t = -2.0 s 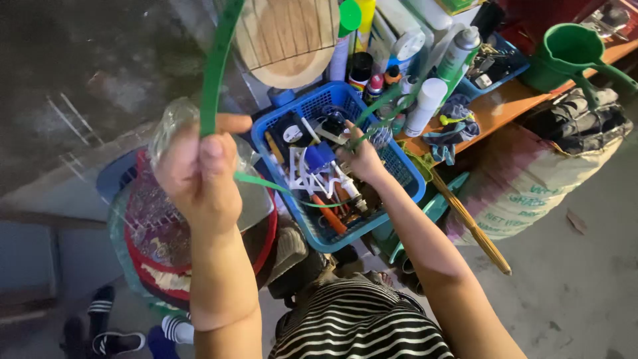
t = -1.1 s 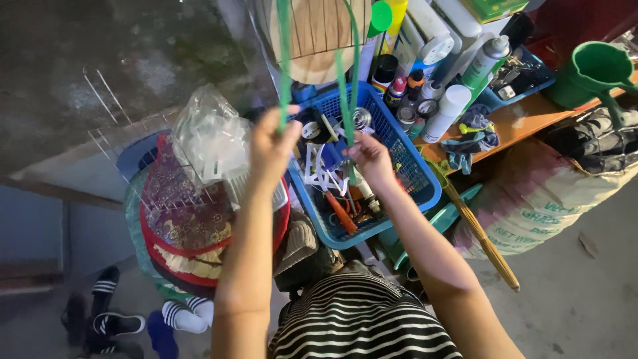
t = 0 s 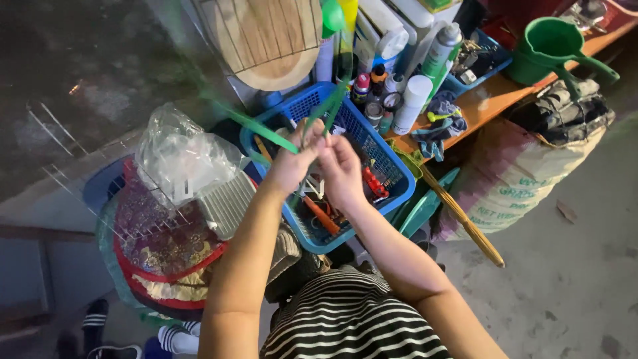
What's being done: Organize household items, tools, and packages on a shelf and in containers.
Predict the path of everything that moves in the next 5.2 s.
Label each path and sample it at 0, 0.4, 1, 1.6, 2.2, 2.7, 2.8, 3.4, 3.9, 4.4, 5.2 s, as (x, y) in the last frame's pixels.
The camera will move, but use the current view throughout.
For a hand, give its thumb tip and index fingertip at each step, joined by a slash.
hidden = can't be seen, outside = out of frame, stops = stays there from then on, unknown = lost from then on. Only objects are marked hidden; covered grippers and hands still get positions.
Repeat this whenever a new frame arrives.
green plastic packing strap: (249, 123) (174, 122) (143, 98) (253, 78) (265, 58) (229, 64) (264, 60) (226, 161) (372, 162) (302, 203) (135, 223)
left hand: (321, 135)/(322, 135) (280, 121)/(285, 121) (272, 118)/(270, 105) (273, 138)/(283, 127) (232, 153)/(241, 150) (138, 138)/(136, 128) (118, 110)/(106, 99) (332, 202)/(329, 202) (131, 305)/(131, 297) (346, 219)/(317, 175) (132, 302)/(133, 295)
right hand: (323, 145)/(320, 144) (309, 163)/(308, 156) (341, 148)/(330, 159) (368, 132)/(366, 141) (394, 122)/(387, 119) (367, 150)/(364, 141) (367, 145)/(363, 141) (369, 139)/(365, 135) (476, 67)/(457, 61) (325, 172)/(322, 168) (427, 91)/(418, 94)

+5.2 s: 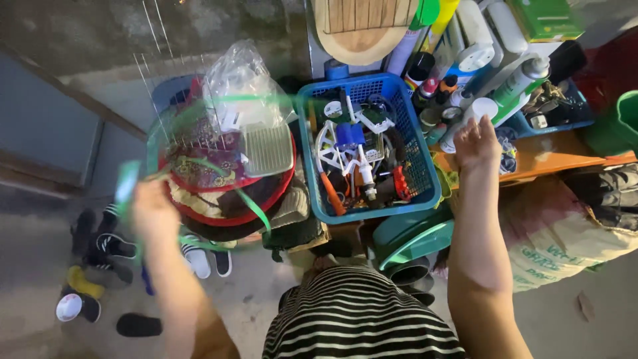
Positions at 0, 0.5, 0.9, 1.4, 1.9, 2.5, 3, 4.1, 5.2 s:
green plastic packing strap: (184, 125) (196, 138) (277, 161) (410, 152) (402, 151) (337, 67) (305, 95) (353, 117) (330, 82)
clear plastic bag with white wrappers: (244, 90) (244, 90) (244, 90) (244, 90) (281, 70) (343, 142) (346, 157) (333, 141) (316, 134)
blue-grey work gloves with yellow cuffs: (505, 152) (505, 152) (505, 152) (505, 152) (505, 152) (505, 152) (505, 152) (505, 152) (513, 123)
olive green rag: (447, 182) (447, 182) (447, 182) (447, 182) (447, 182) (447, 182) (447, 182) (447, 182) (480, 165)
left hand: (157, 187)/(159, 182) (181, 164)/(187, 158) (298, 151)/(292, 139) (284, 128)/(271, 91) (260, 82)/(250, 65) (336, 140)/(331, 118) (338, 177)/(324, 115) (405, 148)/(405, 129) (353, 98)/(340, 80)
right hand: (488, 117)/(478, 116) (403, 110)/(400, 111) (313, 174)/(311, 110) (455, 84)/(452, 86) (469, 105)/(464, 80) (343, 142)/(359, 111) (359, 151)/(356, 156) (424, 183)/(425, 158) (487, 150)/(499, 145)

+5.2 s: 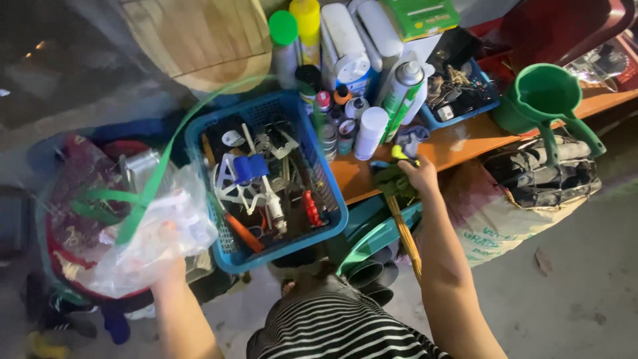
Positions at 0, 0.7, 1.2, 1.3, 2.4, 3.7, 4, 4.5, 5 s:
green plastic packing strap: (159, 175) (40, 302) outside outside (279, 209) (361, 216) (363, 216) (369, 202) (381, 215)
clear plastic bag with white wrappers: (159, 234) outside outside outside (201, 259) (308, 221) (307, 223) (320, 217) (333, 228)
blue-grey work gloves with yellow cuffs: (407, 146) (270, 195) (110, 225) (103, 237) (116, 213) stops
olive green rag: (395, 182) (249, 271) (118, 277) (123, 273) (394, 167) (459, 166) (468, 143) (497, 154) (359, 198)
left hand: (198, 181)/(173, 167) outside outside outside (198, 248)/(194, 248) (321, 221)/(313, 205) (316, 222)/(312, 208) (328, 220)/(323, 205) (344, 234)/(332, 216)
right hand: (399, 166)/(411, 156) (266, 227)/(261, 196) (110, 261)/(113, 211) (110, 253)/(100, 221) (375, 185)/(387, 167) (470, 167)/(459, 161) (476, 154)/(463, 145) (488, 163)/(492, 151) (365, 203)/(360, 196)

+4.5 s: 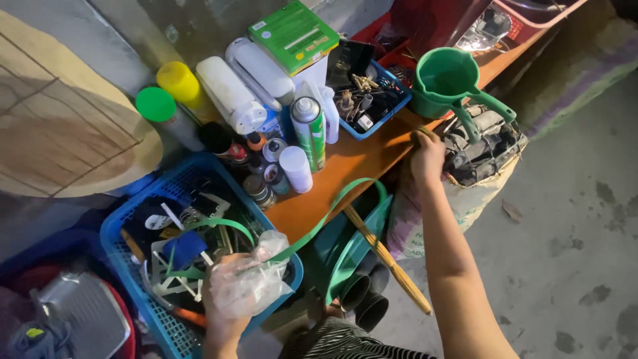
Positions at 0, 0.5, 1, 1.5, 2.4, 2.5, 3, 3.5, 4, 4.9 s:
green plastic packing strap: (304, 239) (315, 253) (374, 332) (548, 343) outside outside outside outside outside outside
clear plastic bag with white wrappers: (251, 279) (262, 286) (300, 358) (467, 338) outside outside outside outside outside outside
olive green rag: (421, 138) (302, 226) (416, 236) (559, 337) outside outside outside outside outside outside
left hand: (265, 275)/(256, 261) (282, 289)/(264, 274) outside/(323, 340) (468, 343)/(459, 317) outside outside outside outside outside outside
right hand: (418, 147)/(417, 135) (314, 229)/(306, 224) (424, 247)/(425, 227) (582, 346)/(582, 335) outside outside outside outside outside outside

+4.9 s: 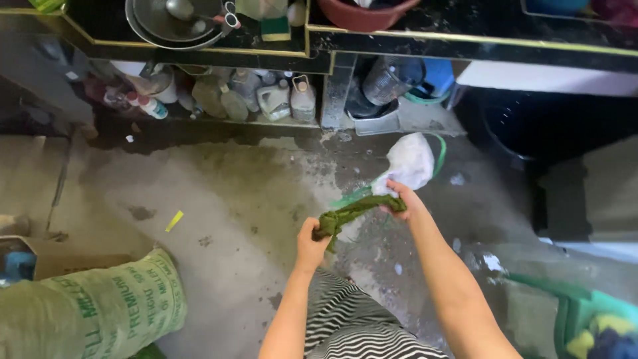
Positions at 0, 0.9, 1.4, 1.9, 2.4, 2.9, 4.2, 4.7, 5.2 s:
green plastic packing strap: (437, 160) (455, 90) hidden hidden hidden hidden hidden hidden hidden
olive green rag: (354, 211) (345, 128) (367, 122) (366, 125) (315, 199) outside outside outside outside
left hand: (330, 233)/(320, 229) (350, 138)/(342, 135) (372, 126)/(364, 126) (376, 130)/(367, 130) (328, 197)/(318, 206) outside outside outside outside
right hand: (390, 181)/(384, 184) (419, 76)/(425, 74) (397, 70)/(394, 58) (380, 101)/(372, 97) (305, 191)/(299, 200) outside outside outside outside

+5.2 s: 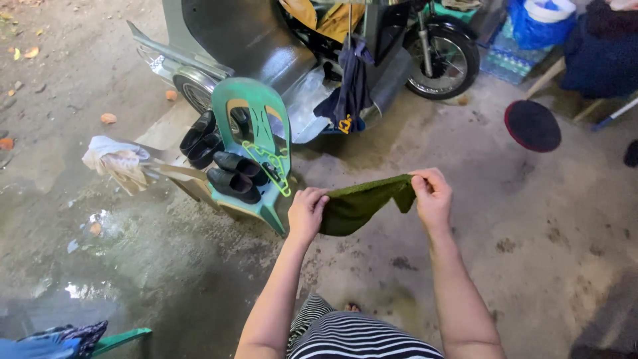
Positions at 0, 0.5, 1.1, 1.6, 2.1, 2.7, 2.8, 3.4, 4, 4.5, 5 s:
olive green rag: (364, 201) (361, 133) (368, 108) (355, 95) (400, 83) (505, 60) (519, 53) (561, 28) outside (586, 7) outside
left hand: (326, 198)/(328, 192) (333, 117)/(334, 117) (370, 95)/(371, 96) (345, 84)/(345, 85) (396, 74)/(397, 77) (499, 46)/(498, 50) (511, 42)/(511, 46) (559, 5)/(558, 9) outside outside outside
right hand: (413, 177)/(412, 176) (392, 131)/(393, 130) (377, 114)/(375, 112) (364, 96)/(364, 95) (405, 84)/(406, 84) (506, 64)/(512, 65) (520, 57)/(527, 58) (562, 39)/(565, 44) outside (600, 19)/(606, 19) outside

